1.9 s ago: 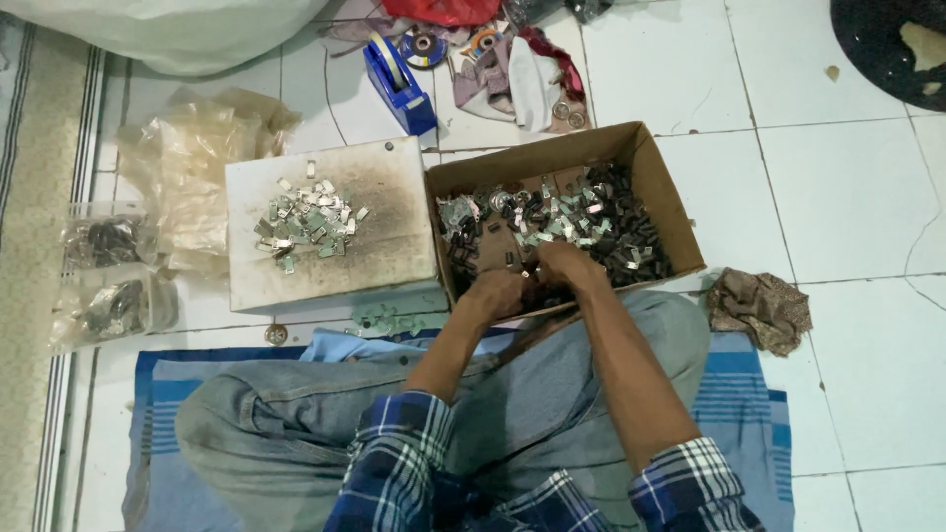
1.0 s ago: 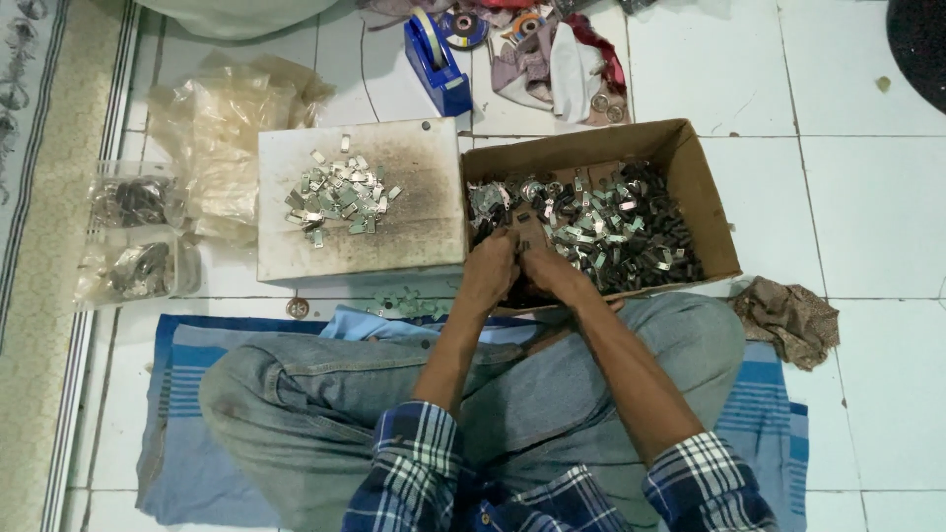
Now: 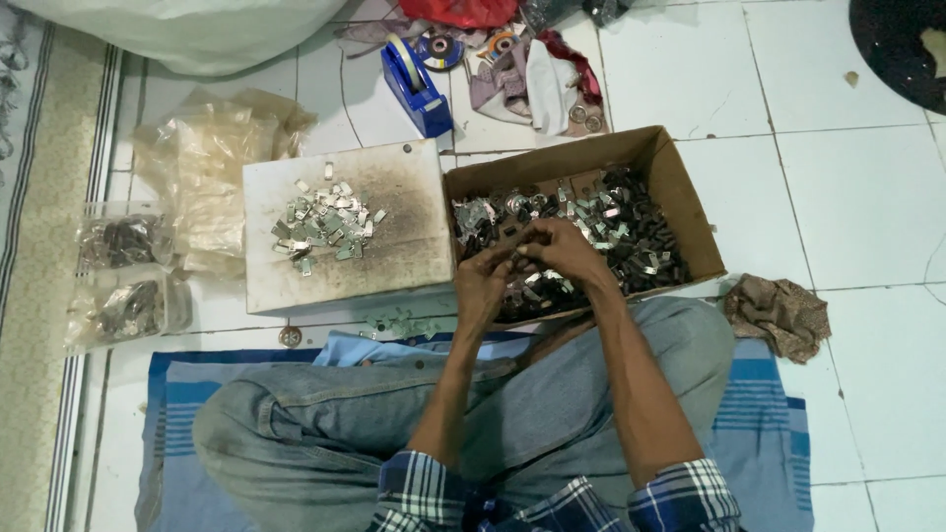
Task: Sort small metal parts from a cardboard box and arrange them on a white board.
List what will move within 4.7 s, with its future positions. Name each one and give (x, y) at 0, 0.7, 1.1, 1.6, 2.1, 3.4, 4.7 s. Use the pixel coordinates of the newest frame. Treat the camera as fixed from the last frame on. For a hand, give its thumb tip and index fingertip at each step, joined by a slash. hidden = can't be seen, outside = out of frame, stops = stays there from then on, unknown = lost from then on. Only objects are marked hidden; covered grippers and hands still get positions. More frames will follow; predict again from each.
right hand: (520, 247)/(518, 238) (533, 238)/(528, 222) (526, 241)/(517, 232) (518, 264)/(510, 261) (520, 271)/(523, 271) (525, 248)/(527, 238) (557, 266)/(560, 264)

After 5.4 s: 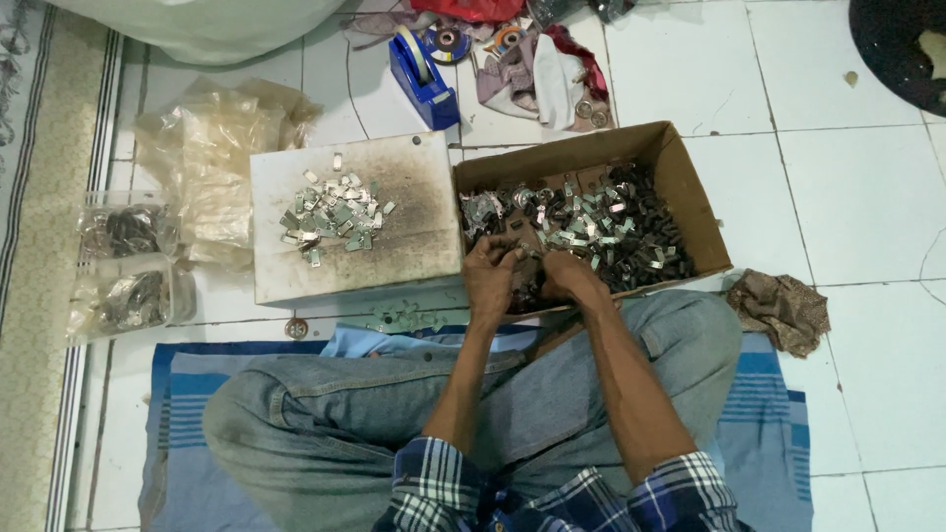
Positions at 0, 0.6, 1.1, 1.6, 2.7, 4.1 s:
left hand: (523, 248)/(514, 239) (519, 248)/(510, 237) (520, 245)/(510, 235) (511, 240)/(499, 236) (493, 235)/(491, 225) (488, 263)/(501, 242)
right hand: (538, 294)/(548, 277) (529, 242)/(536, 231) (526, 240)/(529, 229) (521, 238)/(521, 229) (557, 242)/(556, 237) (537, 275)/(540, 270)

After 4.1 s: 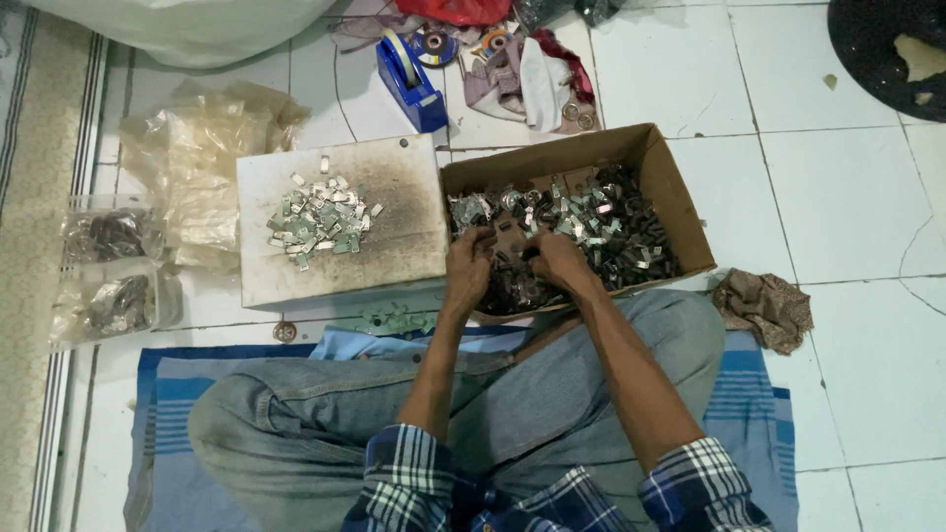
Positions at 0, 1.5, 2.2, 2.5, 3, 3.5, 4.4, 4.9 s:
left hand: (481, 250)/(494, 230) (500, 254)/(505, 247) (507, 249)/(510, 244) (498, 246)/(501, 243) (517, 249)/(515, 245) (506, 244)/(510, 240) (506, 238)/(509, 236) (498, 243)/(502, 241)
right hand: (530, 263)/(533, 259) (521, 271)/(518, 251) (522, 244)/(523, 234) (522, 249)/(516, 236) (521, 236)/(518, 228) (520, 290)/(536, 264) (526, 300)/(537, 302) (533, 286)/(535, 272)

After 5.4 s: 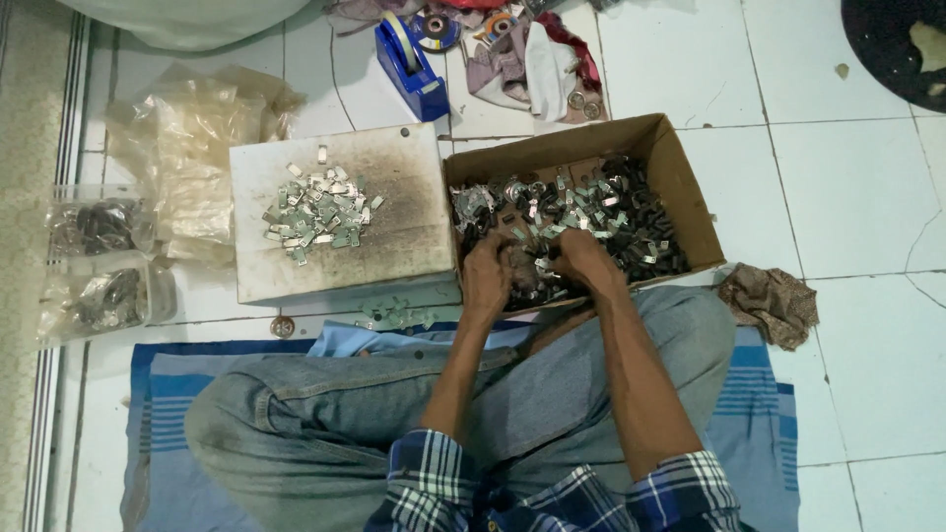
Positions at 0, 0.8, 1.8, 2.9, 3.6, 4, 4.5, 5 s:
small silver metal part: hidden (516, 238) (416, 235) hidden hidden hidden hidden hidden
left hand: (506, 246)/(510, 240) (524, 241)/(523, 233) (428, 236)/(424, 235) (433, 205)/(432, 194) (506, 252)/(503, 236) (500, 256)/(501, 233) (501, 262)/(499, 238) (504, 263)/(502, 242)
right hand: (546, 261)/(553, 258) (513, 233)/(517, 227) (427, 223)/(423, 218) (549, 237)/(548, 232) (549, 241)/(553, 238) (527, 248)/(533, 234) (534, 255)/(532, 245) (538, 247)/(542, 253)

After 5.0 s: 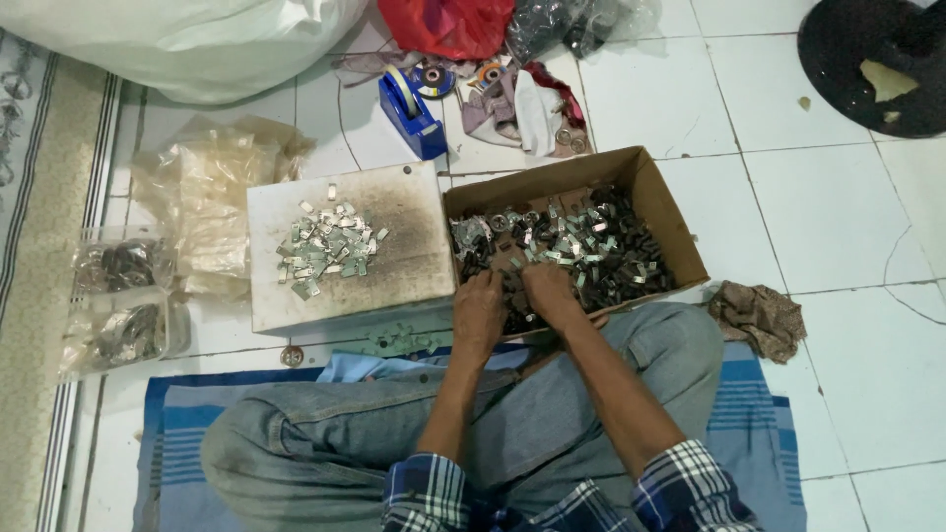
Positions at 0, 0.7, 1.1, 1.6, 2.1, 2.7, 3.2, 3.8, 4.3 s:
small silver metal part: hidden hidden (523, 275) (525, 272) (523, 256) hidden hidden hidden hidden
left hand: (500, 301)/(498, 281) (501, 303)/(502, 317) (518, 291)/(510, 313) (521, 292)/(505, 262) (527, 265)/(524, 258) (508, 287)/(508, 270) stops
right hand: (534, 284)/(538, 289) (528, 287)/(528, 285) (518, 278)/(517, 264) (520, 273)/(520, 258) (529, 257)/(526, 250) (543, 287)/(545, 291) (542, 288)/(545, 293) (543, 301)/(544, 298) (546, 283)/(542, 279)

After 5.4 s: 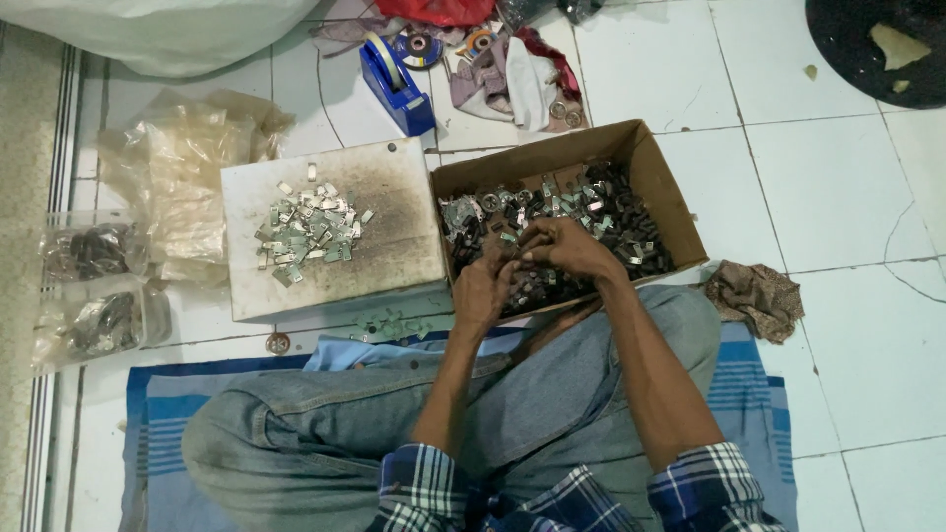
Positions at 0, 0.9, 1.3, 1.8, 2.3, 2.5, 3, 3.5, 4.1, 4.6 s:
left hand: (516, 257)/(510, 279) (508, 264)/(505, 254) (503, 269)/(504, 256) (503, 263)/(506, 257) (504, 262)/(504, 255) (503, 266)/(503, 259) (506, 263)/(506, 256) (510, 266)/(508, 260) (500, 262)/(504, 254) (494, 249)/(489, 236)
right hand: (525, 256)/(517, 242) (546, 276)/(548, 267) (536, 244)/(542, 244) (516, 227)/(529, 226) (525, 237)/(532, 238) (525, 235)/(531, 233) (528, 244)/(525, 238) (516, 242)/(509, 225) (507, 219)/(504, 210) (523, 221)/(524, 208)

